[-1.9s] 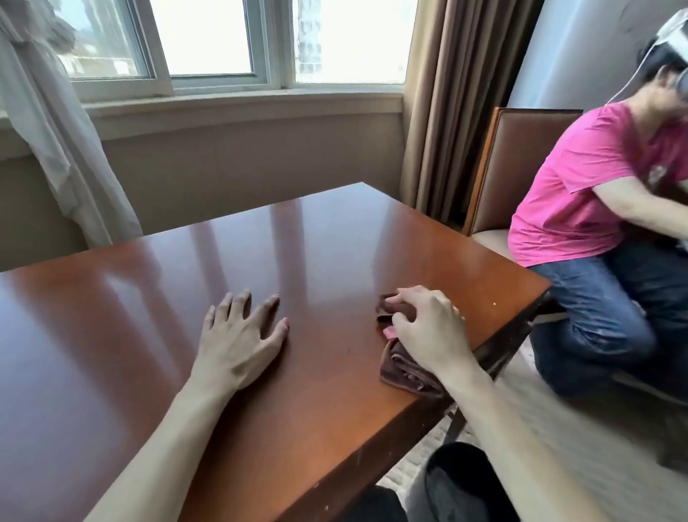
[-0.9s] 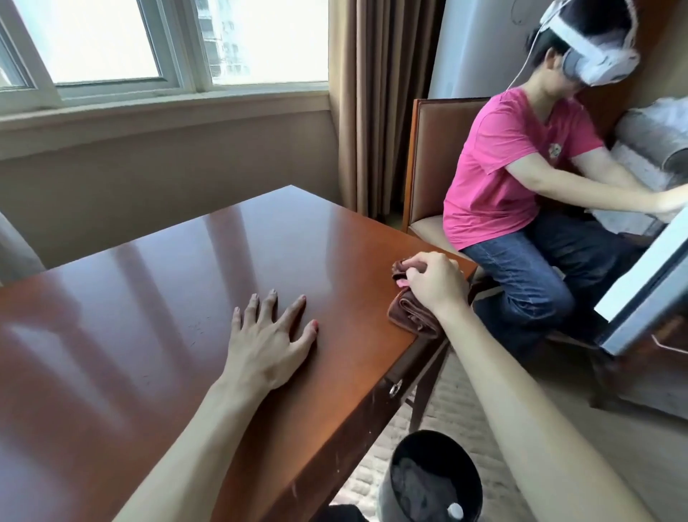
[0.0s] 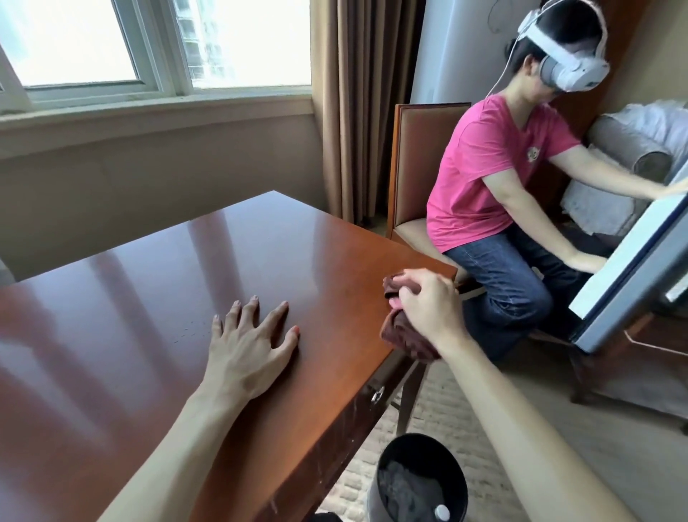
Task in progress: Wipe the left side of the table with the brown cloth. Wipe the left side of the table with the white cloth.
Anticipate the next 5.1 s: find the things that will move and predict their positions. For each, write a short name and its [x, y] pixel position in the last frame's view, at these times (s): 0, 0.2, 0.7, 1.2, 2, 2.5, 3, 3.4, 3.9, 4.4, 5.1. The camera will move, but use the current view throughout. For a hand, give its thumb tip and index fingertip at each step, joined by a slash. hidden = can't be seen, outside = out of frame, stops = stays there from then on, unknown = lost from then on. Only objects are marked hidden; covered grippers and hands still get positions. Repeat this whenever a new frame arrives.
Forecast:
brown cloth with pink tag: [406, 321] [422, 307] [325, 292] [339, 308] [266, 266] [95, 517] outside outside outside outside outside
left hand: [295, 330]/[285, 301] [296, 330]/[286, 299] [297, 329]/[287, 299] [297, 327]/[287, 300] [249, 304]/[241, 281] outside outside outside outside outside outside
right hand: [403, 294]/[394, 285] [425, 277]/[414, 273] [315, 269]/[308, 266] [333, 278]/[326, 270] [252, 248]/[238, 243] outside outside outside outside outside outside

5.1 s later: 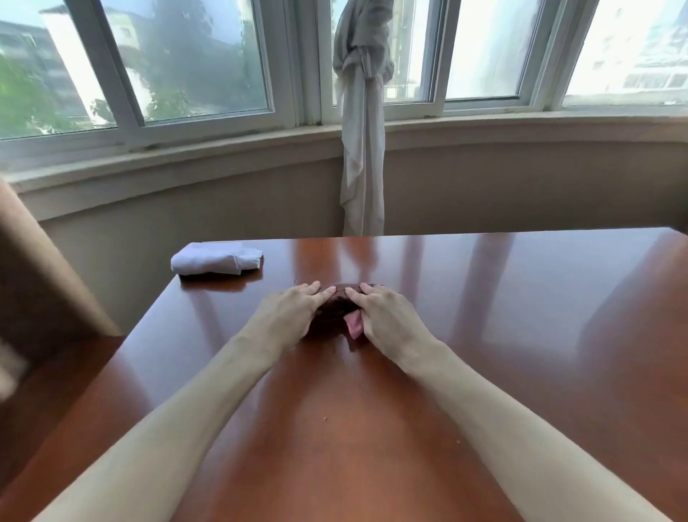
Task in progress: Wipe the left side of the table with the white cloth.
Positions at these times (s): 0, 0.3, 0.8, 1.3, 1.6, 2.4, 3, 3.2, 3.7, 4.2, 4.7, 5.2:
brown cloth with pink tag: [338, 309] [322, 260] [325, 246] stops
white cloth: [216, 258] [216, 258] [216, 258] [216, 258] [198, 263] [238, 270] [217, 292] [193, 332] [169, 358] [64, 506] [86, 464] [123, 440]
left hand: [312, 304]/[334, 280] [300, 255]/[318, 237] [294, 248]/[304, 233] [196, 297]/[200, 279] [193, 299]/[203, 279] [185, 295]/[178, 278] [157, 299]/[162, 282] [113, 325]/[124, 307] outside/[16, 436] outside outside outside/[8, 445]
right hand: [360, 311]/[351, 287] [333, 260]/[333, 251] [348, 241]/[332, 233] [243, 258]/[233, 262] [191, 260]/[179, 255] [209, 257]/[214, 253] [177, 277]/[182, 268] [137, 321]/[144, 298] [115, 351]/[129, 339] outside outside [42, 443]/[31, 427]

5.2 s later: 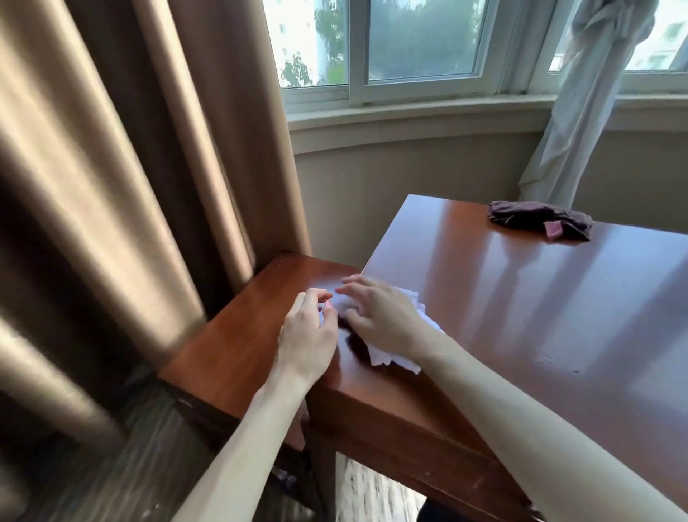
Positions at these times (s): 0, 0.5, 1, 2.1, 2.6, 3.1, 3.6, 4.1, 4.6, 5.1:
white cloth: [387, 326] [413, 238] [423, 217] [434, 203] [387, 292] [414, 334] [426, 407] [448, 303] [458, 215] [465, 297]
left hand: [326, 303]/[329, 300] [383, 253]/[380, 244] [388, 251]/[380, 234] [389, 251]/[390, 233] [331, 277]/[332, 270] [309, 368]/[314, 340] [340, 360]/[341, 335] [382, 315]/[376, 293] [412, 274]/[410, 249] [406, 277]/[404, 259]
right hand: [351, 307]/[337, 295] [397, 220]/[387, 219] [406, 205]/[402, 198] [420, 195]/[412, 195] [356, 284]/[343, 276] [376, 313]/[358, 306] [385, 383]/[356, 375] [421, 282]/[404, 270] [442, 202]/[433, 198] [438, 278]/[421, 266]

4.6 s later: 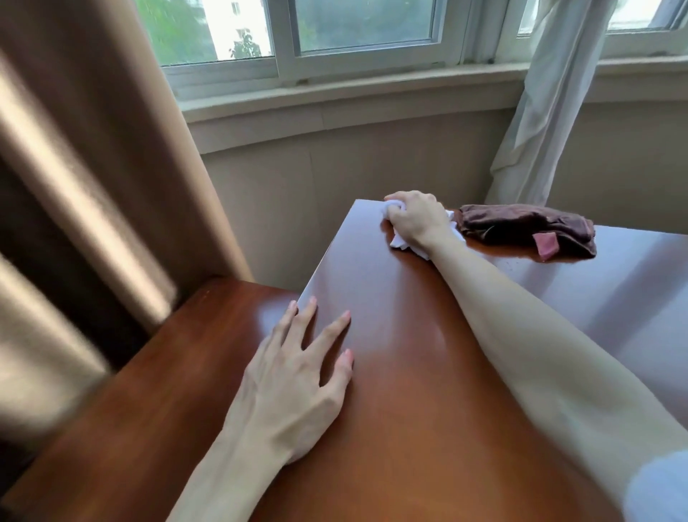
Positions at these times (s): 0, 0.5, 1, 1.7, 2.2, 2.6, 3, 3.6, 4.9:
white cloth: [419, 229] [429, 386] [428, 303] [412, 299] [421, 266] [390, 239] [311, 385] [336, 508] outside
left hand: [345, 353]/[345, 303] [341, 350]/[339, 314] [341, 351]/[331, 311] [337, 340]/[325, 306] [354, 314]/[341, 283] [344, 304]/[340, 281] [218, 353]/[228, 347] outside outside
right hand: [395, 212]/[385, 205] [386, 359]/[360, 333] [396, 279]/[378, 265] [376, 278]/[366, 256] [394, 247]/[387, 225] [364, 224]/[351, 220] [257, 381]/[235, 374] [271, 493]/[233, 466] outside

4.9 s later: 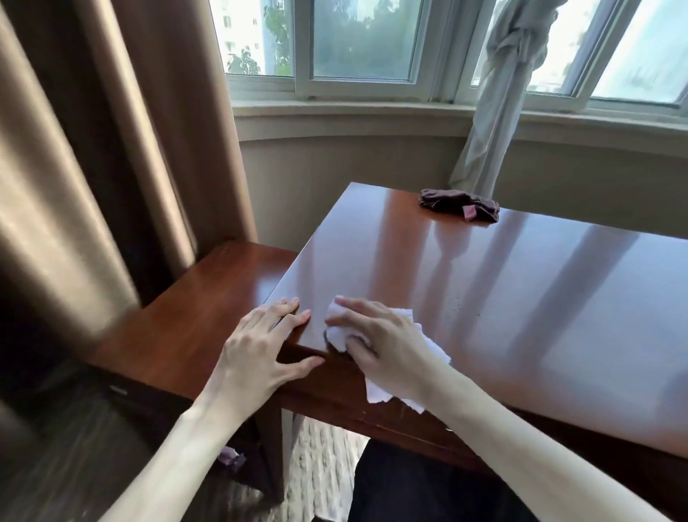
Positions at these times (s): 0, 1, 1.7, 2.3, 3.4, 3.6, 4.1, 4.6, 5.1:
white cloth: [385, 353] [444, 293] [426, 225] [414, 307] [332, 271] [335, 314] [332, 319] [312, 306] [368, 343]
left hand: [319, 357]/[305, 316] [334, 298]/[330, 280] [363, 256]/[357, 236] [353, 251]/[351, 237] [293, 251]/[291, 234] [289, 286]/[296, 266] [298, 341]/[277, 304] [295, 344]/[260, 283] [310, 307]/[312, 286]
right hand: [355, 334]/[331, 320] [422, 272]/[408, 260] [412, 210]/[403, 213] [393, 292]/[368, 289] [299, 257]/[288, 263] [296, 306]/[282, 317] [316, 304]/[285, 299] [279, 291]/[262, 288] [351, 333]/[312, 328]

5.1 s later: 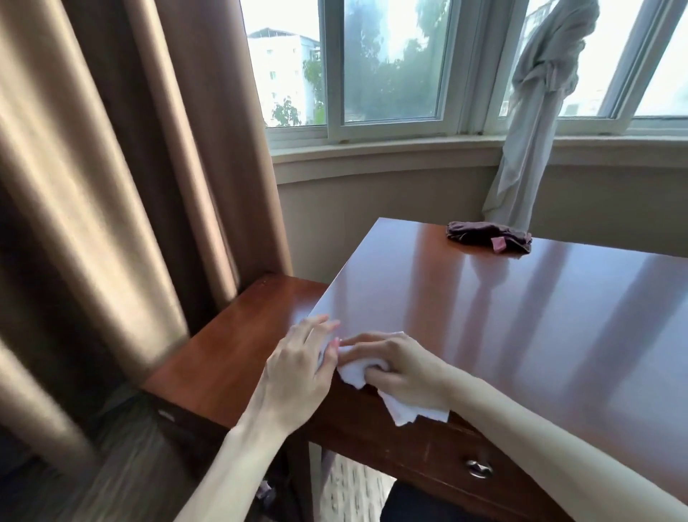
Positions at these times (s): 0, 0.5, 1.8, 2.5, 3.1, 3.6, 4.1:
brown cloth with pink tag: [489, 237] [489, 237] [489, 237] [499, 234] [414, 219] [406, 223] [408, 220]
white cloth: [391, 378] [460, 300] [495, 267] [538, 279] [495, 269] [474, 240] [459, 293]
left hand: [334, 341]/[337, 321] [398, 289]/[391, 272] [434, 286]/[422, 266] [486, 237]/[494, 223] [404, 217]/[410, 207] [395, 232]/[401, 219] [405, 260]/[388, 249]
right hand: [375, 368]/[337, 362] [448, 281]/[430, 276] [479, 252]/[467, 252] [525, 263]/[512, 259] [475, 258]/[465, 261] [458, 226]/[449, 224] [439, 283]/[420, 275]

